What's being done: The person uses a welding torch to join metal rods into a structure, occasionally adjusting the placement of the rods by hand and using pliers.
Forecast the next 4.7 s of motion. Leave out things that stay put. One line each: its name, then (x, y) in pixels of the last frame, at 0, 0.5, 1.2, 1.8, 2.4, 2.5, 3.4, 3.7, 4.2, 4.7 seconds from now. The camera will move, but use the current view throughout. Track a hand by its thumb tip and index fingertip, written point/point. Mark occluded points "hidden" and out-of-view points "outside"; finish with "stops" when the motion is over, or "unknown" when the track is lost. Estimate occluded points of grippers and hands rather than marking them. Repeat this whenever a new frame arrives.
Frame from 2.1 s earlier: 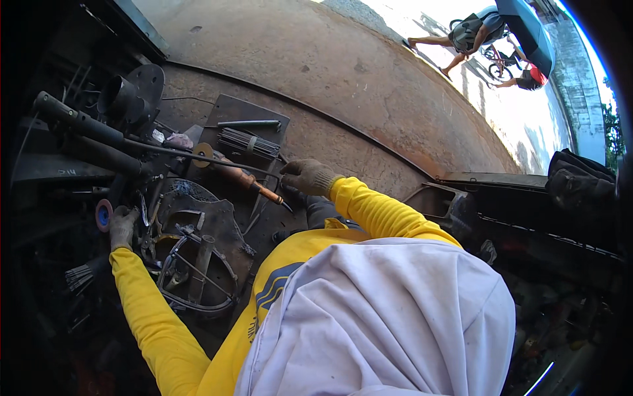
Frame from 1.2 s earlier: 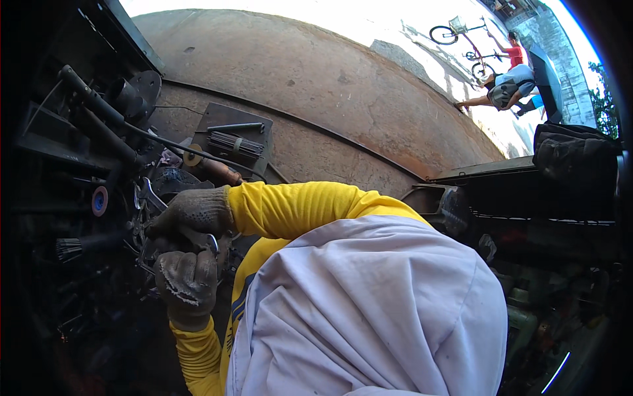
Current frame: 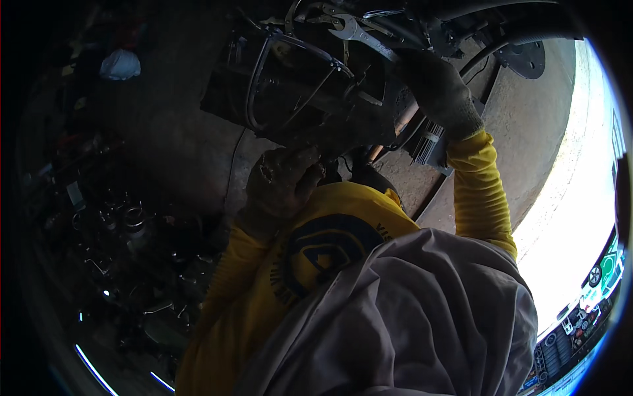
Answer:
large silver open-end wrench: (371, 42) (369, 36) (321, 63) (335, 78) (343, 70) (344, 69) (334, 57) (318, 41) (354, 59) (341, 58)
left hand: (317, 172)/(315, 157) (327, 155)/(321, 136) (307, 121)/(243, 96) (332, 122)/(328, 109) (328, 108)/(302, 79) (312, 104)/(262, 74) (352, 106)/(344, 90) (349, 108)/(343, 93) (344, 104)/(339, 90) (349, 108)/(342, 88)
right hand: (400, 70)/(397, 56) (391, 51)/(386, 41) (323, 29)/(299, 27) (335, 60)/(327, 50) (356, 49)/(335, 43) (361, 47)/(335, 38) (281, 7)/(261, 13) (264, 2)/(244, 6) (354, 35)/(334, 20) (305, 12)/(293, 13)

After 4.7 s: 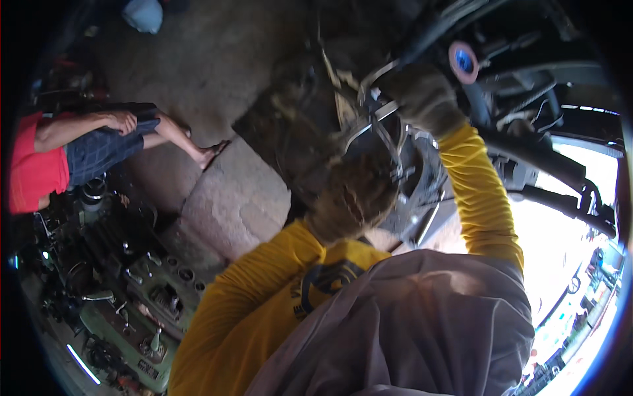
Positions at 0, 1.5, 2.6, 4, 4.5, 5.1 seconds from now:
large silver open-end wrench: (364, 124) (370, 135) (306, 91) (363, 133) (336, 106) (398, 103)
right hand: (384, 91)/(373, 85) (405, 136)/(410, 128) (325, 68)/(326, 55) (395, 131)/(397, 115) (342, 49)/(329, 40) (414, 109)/(418, 89)

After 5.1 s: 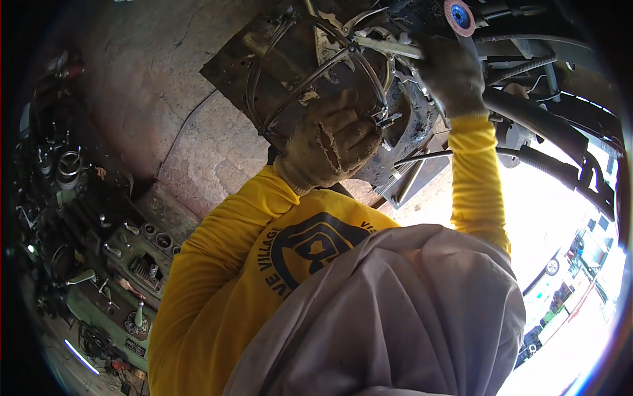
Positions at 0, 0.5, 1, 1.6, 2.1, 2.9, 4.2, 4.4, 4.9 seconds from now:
left hand: (366, 142)/(373, 135) (315, 175)/(321, 171) (237, 205)/(236, 205) (240, 206)/(237, 204) (240, 216)/(238, 214) (248, 219)/(241, 216) (247, 224)/(242, 221) stops
right hand: (405, 55)/(411, 36) (346, 74)/(340, 52) (309, 97)/(297, 80) (314, 90)/(301, 79) (315, 90)/(304, 79) (318, 88)/(300, 74) (320, 89)/(303, 78) (320, 86)/(304, 77) (319, 85)/(300, 74)

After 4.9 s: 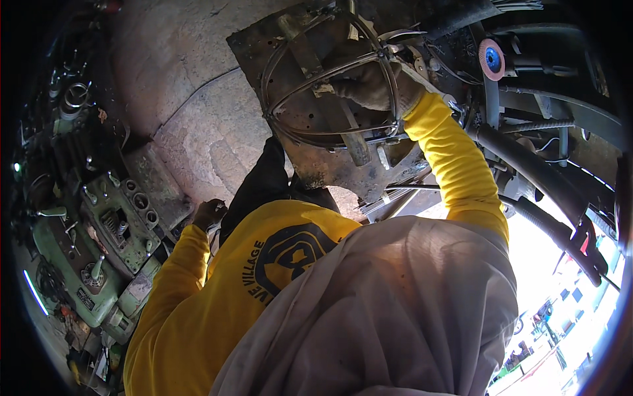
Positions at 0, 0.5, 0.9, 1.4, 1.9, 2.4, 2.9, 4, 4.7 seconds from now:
right hand: (336, 86)/(322, 69) (337, 84)/(326, 69) (339, 86)/(325, 71) (341, 85)/(325, 73) (336, 82)/(324, 71) (333, 89)/(326, 75) (329, 91)/(326, 78) (337, 86)/(336, 73) (326, 82)/(324, 75)

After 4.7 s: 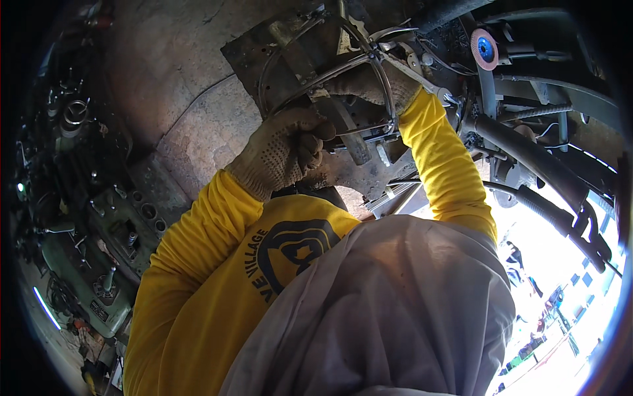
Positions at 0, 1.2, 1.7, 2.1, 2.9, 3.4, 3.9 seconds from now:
left hand: (312, 114)/(306, 126) (292, 89)/(288, 86) (318, 98)/(304, 89) (313, 105)/(302, 92) (290, 88)/(293, 87) (292, 96)/(296, 92) (293, 97)/(293, 95)
right hand: (323, 84)/(321, 77) (380, 94)/(388, 90) (388, 94)/(400, 92) (423, 107)/(433, 97) (438, 106)/(447, 97) (459, 73)/(460, 65) (471, 124)/(479, 114)

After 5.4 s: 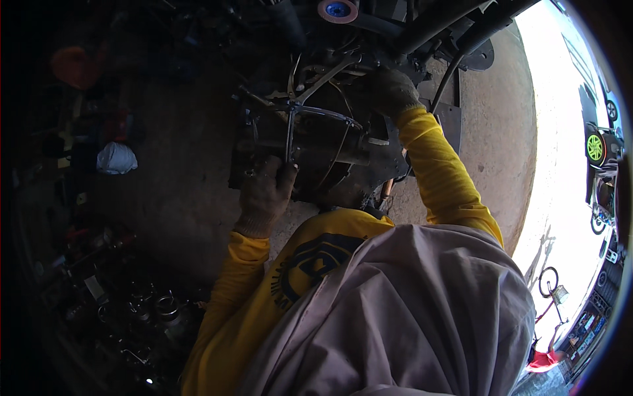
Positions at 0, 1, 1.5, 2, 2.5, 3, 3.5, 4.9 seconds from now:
thin straight metal rod tool: hidden hidden hidden (367, 74) (348, 64) (349, 57) (323, 68) (309, 69)
left hand: (289, 171)/(288, 169) (303, 172)/(289, 176) (303, 170)/(290, 171) (301, 169)/(291, 167) (301, 164)/(294, 162) (304, 164)/(290, 162) (292, 170)/(290, 158) (321, 59)/(318, 61)
right hand: (358, 87)/(360, 83) outside outside (382, 25)/(383, 10) (373, 18)/(366, 1) (371, 24)/(362, 5) (324, 20)/(312, 2) (369, 59)/(362, 50)

